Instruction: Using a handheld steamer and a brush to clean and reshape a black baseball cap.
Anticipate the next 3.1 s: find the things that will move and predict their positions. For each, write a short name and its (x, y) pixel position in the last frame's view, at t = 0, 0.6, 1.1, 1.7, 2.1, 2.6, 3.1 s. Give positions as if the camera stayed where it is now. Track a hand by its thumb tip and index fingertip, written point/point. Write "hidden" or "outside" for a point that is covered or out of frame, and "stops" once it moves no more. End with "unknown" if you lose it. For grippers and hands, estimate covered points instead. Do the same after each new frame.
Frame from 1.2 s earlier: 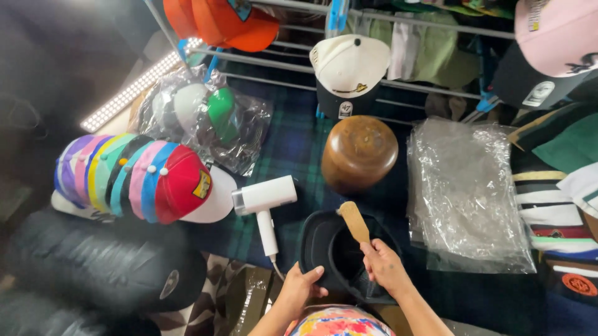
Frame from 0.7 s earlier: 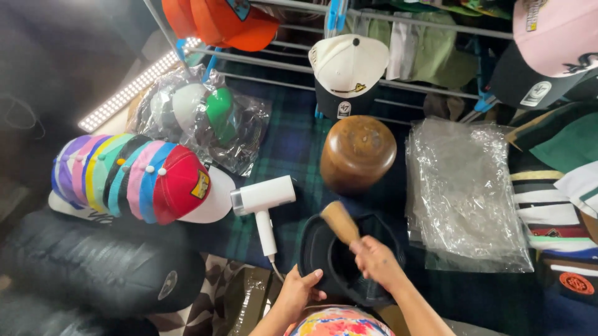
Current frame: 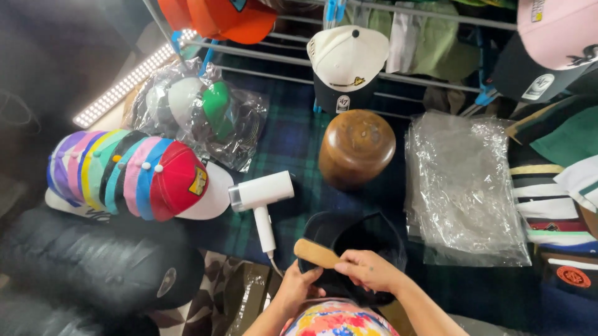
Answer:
black baseball cap: (351, 250) (345, 253) (346, 254) (344, 250) (345, 244) (325, 217) (329, 218)
wooden brush: (320, 255) (348, 215) (343, 218) (347, 219) (365, 200) (369, 239) (347, 268)
left hand: (322, 265)/(316, 263) (319, 263)/(314, 263) (320, 266)/(317, 262) (321, 267)/(316, 264) (319, 229)/(317, 218) (308, 245)/(294, 233) (316, 247)/(316, 253)
right hand: (337, 267)/(342, 273) (355, 232)/(358, 247) (353, 233)/(351, 245) (355, 238)/(360, 248) (368, 221)/(373, 238) (378, 259)/(374, 271) (362, 283)/(372, 293)

